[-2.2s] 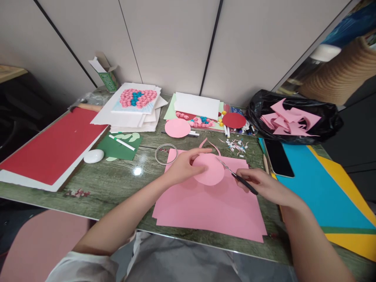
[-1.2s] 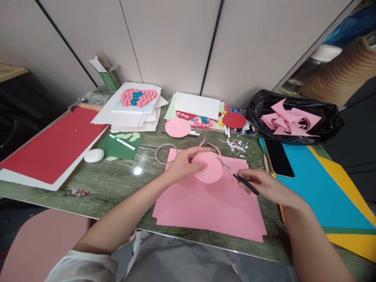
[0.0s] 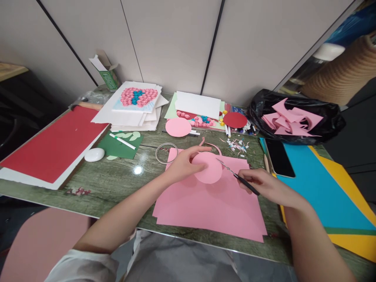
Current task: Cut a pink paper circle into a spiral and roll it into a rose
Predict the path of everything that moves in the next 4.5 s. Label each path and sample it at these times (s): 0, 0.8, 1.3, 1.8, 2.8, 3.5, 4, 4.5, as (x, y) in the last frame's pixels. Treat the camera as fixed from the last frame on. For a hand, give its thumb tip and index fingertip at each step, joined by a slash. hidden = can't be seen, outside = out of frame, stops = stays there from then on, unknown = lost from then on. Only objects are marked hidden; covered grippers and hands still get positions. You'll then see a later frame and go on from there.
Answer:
left hand: (205, 166)/(211, 150) (208, 170)/(214, 155) (208, 168)/(212, 152) (206, 167)/(212, 151) (208, 171)/(214, 154) (207, 169)/(213, 152) (208, 173)/(216, 159) (208, 172)/(215, 156)
right hand: (241, 182)/(248, 190) (236, 183)/(245, 190) (238, 182)/(246, 190) (239, 182)/(246, 190) (238, 183)/(245, 191) (239, 183)/(246, 190) (233, 184)/(244, 190) (236, 184)/(245, 191)

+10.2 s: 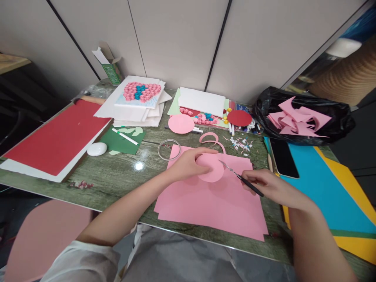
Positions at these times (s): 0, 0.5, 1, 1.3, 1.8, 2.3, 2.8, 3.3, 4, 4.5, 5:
left hand: (209, 169)/(218, 152) (209, 171)/(220, 156) (208, 173)/(221, 157) (209, 171)/(220, 154) (209, 170)/(220, 154) (209, 174)/(222, 161) (208, 172)/(219, 154) (209, 170)/(218, 151) (209, 173)/(221, 157) (210, 172)/(219, 154) (210, 169)/(218, 152)
right hand: (244, 183)/(253, 190) (239, 184)/(251, 191) (238, 184)/(250, 190) (240, 183)/(251, 191) (242, 184)/(252, 191) (236, 184)/(248, 191) (240, 181)/(248, 190) (244, 182)/(250, 189) (239, 182)/(248, 190) (242, 182)/(250, 189) (244, 182)/(252, 189)

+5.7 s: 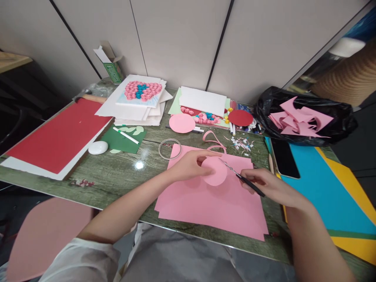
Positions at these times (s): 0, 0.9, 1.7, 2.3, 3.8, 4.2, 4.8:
left hand: (212, 172)/(223, 156) (211, 169)/(219, 151) (211, 171)/(221, 155) (210, 169)/(220, 152) (211, 169)/(220, 155) (210, 168)/(219, 153) (209, 164)/(217, 151)

